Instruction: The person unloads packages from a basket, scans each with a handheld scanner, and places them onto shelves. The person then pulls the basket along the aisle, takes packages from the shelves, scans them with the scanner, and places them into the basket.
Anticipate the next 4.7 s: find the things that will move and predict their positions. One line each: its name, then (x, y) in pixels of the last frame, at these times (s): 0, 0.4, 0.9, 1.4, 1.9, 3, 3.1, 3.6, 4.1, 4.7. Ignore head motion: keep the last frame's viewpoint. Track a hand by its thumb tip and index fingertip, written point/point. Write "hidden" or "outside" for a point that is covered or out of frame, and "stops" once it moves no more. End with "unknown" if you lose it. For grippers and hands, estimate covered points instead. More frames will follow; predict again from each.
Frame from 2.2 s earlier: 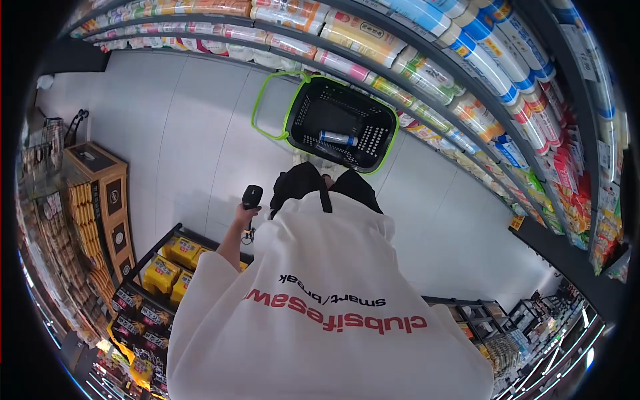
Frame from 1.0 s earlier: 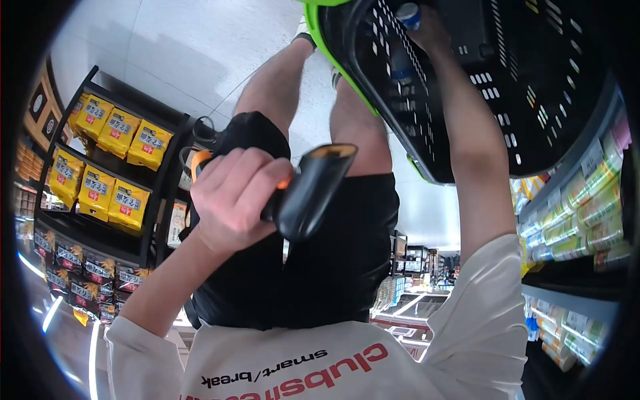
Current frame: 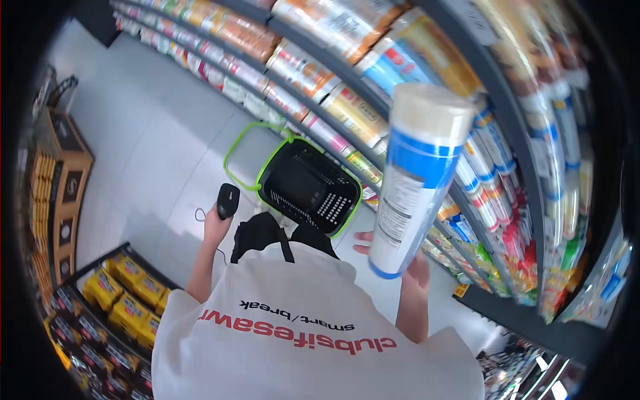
black handheld barcode scanner: (228, 200) (261, 197) (307, 251) (354, 239) (316, 223) (324, 220) (324, 223) (303, 221) (338, 236) (335, 237)
blue and white noodle package: (415, 180) (356, 231) (394, 213) (390, 210) (416, 212) (594, 206) (604, 186) (584, 150) (575, 151) (572, 149)
left hand: (230, 214)/(226, 205) (270, 216)/(267, 210) (308, 276)/(309, 263) (350, 265)/(345, 260) (319, 247)/(316, 244) (320, 245)/(317, 242) (322, 248)/(319, 244) (306, 246)/(302, 242) (337, 260)/(328, 256) (333, 259)/(322, 256)
right hand: (412, 244)/(374, 212) (376, 227)/(338, 202) (405, 211)/(392, 190) (409, 211)/(398, 189) (407, 219)/(432, 198) (579, 209)/(610, 208) (592, 186)/(617, 183) (579, 155)/(596, 151) (575, 151)/(590, 145) (526, 200)/(540, 191)

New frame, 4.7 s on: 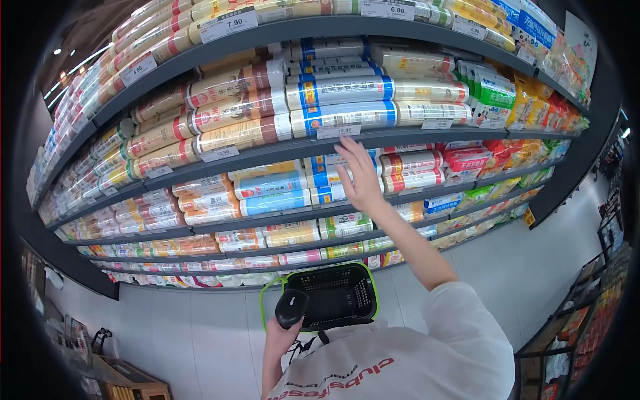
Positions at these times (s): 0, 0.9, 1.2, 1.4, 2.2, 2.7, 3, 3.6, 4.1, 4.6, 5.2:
black handheld barcode scanner: (291, 308) hidden hidden hidden (344, 364) outside outside (310, 331) (302, 366) (318, 383) outside
left hand: (301, 320)/(297, 324) (306, 348)/(301, 348) (312, 347)/(307, 347) (307, 369)/(304, 369) (352, 377)/(344, 373) outside outside (320, 342)/(314, 340) (316, 369)/(313, 370) (331, 385)/(327, 386) outside
right hand: (338, 171)/(339, 153) (412, 347)/(411, 351) (426, 366)/(424, 368) (431, 377)/(428, 378) (447, 374)/(443, 374) (465, 384)/(463, 386) (439, 354)/(438, 356) (385, 304)/(384, 304) (411, 279)/(409, 279) (381, 305)/(380, 306) (338, 329)/(339, 329)

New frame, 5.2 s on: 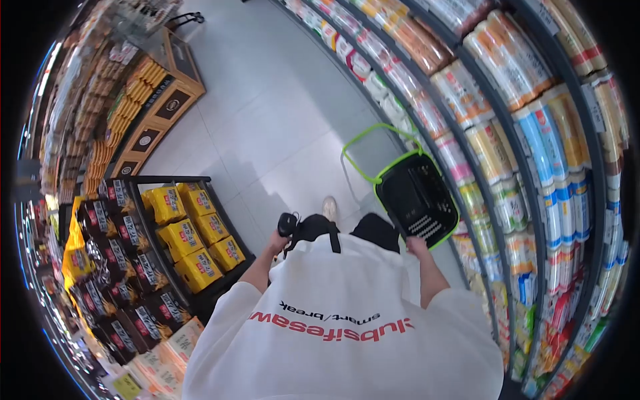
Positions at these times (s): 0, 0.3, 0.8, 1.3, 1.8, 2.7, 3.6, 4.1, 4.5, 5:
black handheld barcode scanner: (287, 224) (275, 210) (278, 162) (236, 143) (194, 127) (245, 35) (244, 16) outside outside outside
black shopping basket with green handle: (417, 198) (417, 198) (417, 198) (417, 198) (417, 198) (417, 198) (417, 198) (417, 198) (296, 40) (301, 15)
left hand: (292, 239)/(288, 236) (279, 225)/(275, 222) (286, 171)/(281, 171) (240, 151)/(236, 151) (197, 134)/(195, 135) (244, 39)/(243, 42) (244, 21)/(244, 22) (240, 5)/(239, 5) (235, 5)/(234, 5) (241, 1)/(241, 2)
right hand: (407, 238)/(406, 239) (387, 202)/(387, 204) (363, 175)/(370, 168) (349, 161)/(355, 166) (313, 122)/(318, 126) (273, 72)/(278, 74) (252, 52)/(256, 53) (271, 64)/(266, 78) (281, 64)/(282, 68) (274, 41)/(274, 43)

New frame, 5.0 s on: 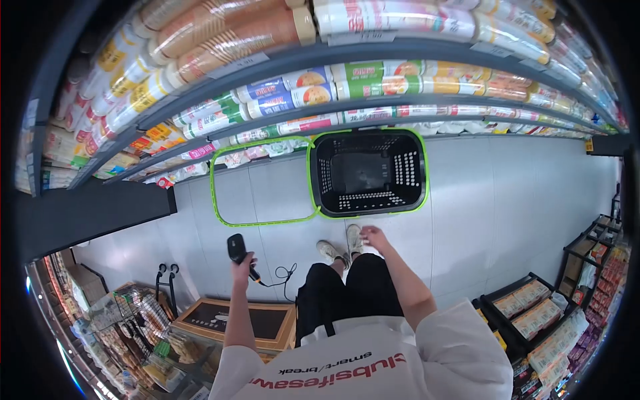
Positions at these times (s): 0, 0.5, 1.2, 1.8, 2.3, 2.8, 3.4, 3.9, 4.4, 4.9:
black handheld barcode scanner: (237, 248) (294, 257) (248, 228) (246, 227) (277, 246) (310, 245) (314, 245) (315, 249) (333, 291) (265, 247)
pink and white noodle package: hidden outside outside outside (373, 9) (366, 196) (380, 213) (428, 213) (386, 269) (384, 224)
left hand: (251, 256)/(250, 255) (308, 277)/(298, 267) (263, 263)/(259, 250) (267, 258)/(262, 248) (299, 278)/(290, 259) (317, 275)/(313, 253) (320, 274)/(312, 251) (323, 280)/(316, 257) (335, 326)/(334, 294) (285, 270)/(277, 268)
right hand: (365, 230)/(363, 228) (422, 240)/(420, 241) outside outside (385, 58)/(396, 9) (369, 181)/(362, 178) (397, 186)/(377, 186) (455, 144)/(389, 145) (424, 174)/(365, 177) (391, 190)/(384, 193)

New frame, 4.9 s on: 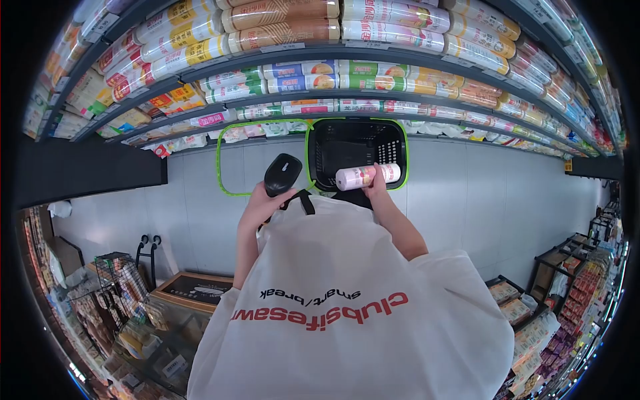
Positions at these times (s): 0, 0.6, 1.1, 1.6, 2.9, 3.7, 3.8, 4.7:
black handheld barcode scanner: (282, 174) (288, 182) (299, 157) (292, 161) (291, 165) (301, 165) (304, 167) (296, 165)
pink and white noodle package: (368, 176) (371, 136) stops
pink and white noodle package: (395, 14) (395, 14) (395, 14) (395, 14) (395, 15) (379, 106) (368, 132) (370, 137)
left hand: (296, 192)/(287, 194) (300, 196)/(291, 202) (311, 175)/(301, 176) (304, 178)/(296, 178) (303, 185)/(297, 177) (310, 186)/(304, 179) (310, 189)/(304, 181) (304, 191)/(296, 181)
right hand: (374, 162)/(368, 165) (364, 176)/(363, 178) (393, 181)/(393, 182) (390, 194)/(388, 195) (382, 29)/outside (397, 82)/(373, 80) (390, 107)/(367, 106) (385, 125)/(368, 119)

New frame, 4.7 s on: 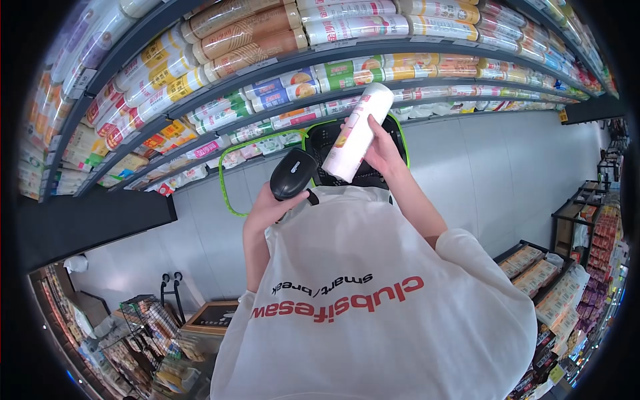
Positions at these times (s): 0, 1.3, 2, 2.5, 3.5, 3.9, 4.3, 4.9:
black handheld barcode scanner: (293, 174) (334, 183) (332, 180) (338, 205) (341, 202) (340, 201) stops
pink and white noodle package: (366, 139) (366, 139) (366, 139) (366, 139) (361, 142) (346, 153) (343, 158) (344, 160)
pink and white noodle package: (358, 132) (357, 147) (366, 156) (354, 153) (348, 170) stops
left hand: (306, 197)/(297, 189) (337, 203)/(329, 191) (333, 195)/(327, 185) (332, 211)/(333, 203) (336, 206)/(335, 200) (336, 205)/(335, 200) (336, 204)/(335, 199) (334, 201)/(332, 195)
right hand: (369, 117)/(353, 116) (358, 133)/(359, 137) (367, 143)/(369, 148) (355, 163)/(357, 147) (360, 148)/(370, 139) (350, 160)/(351, 148) (340, 164)/(339, 160) (350, 164)/(346, 155)

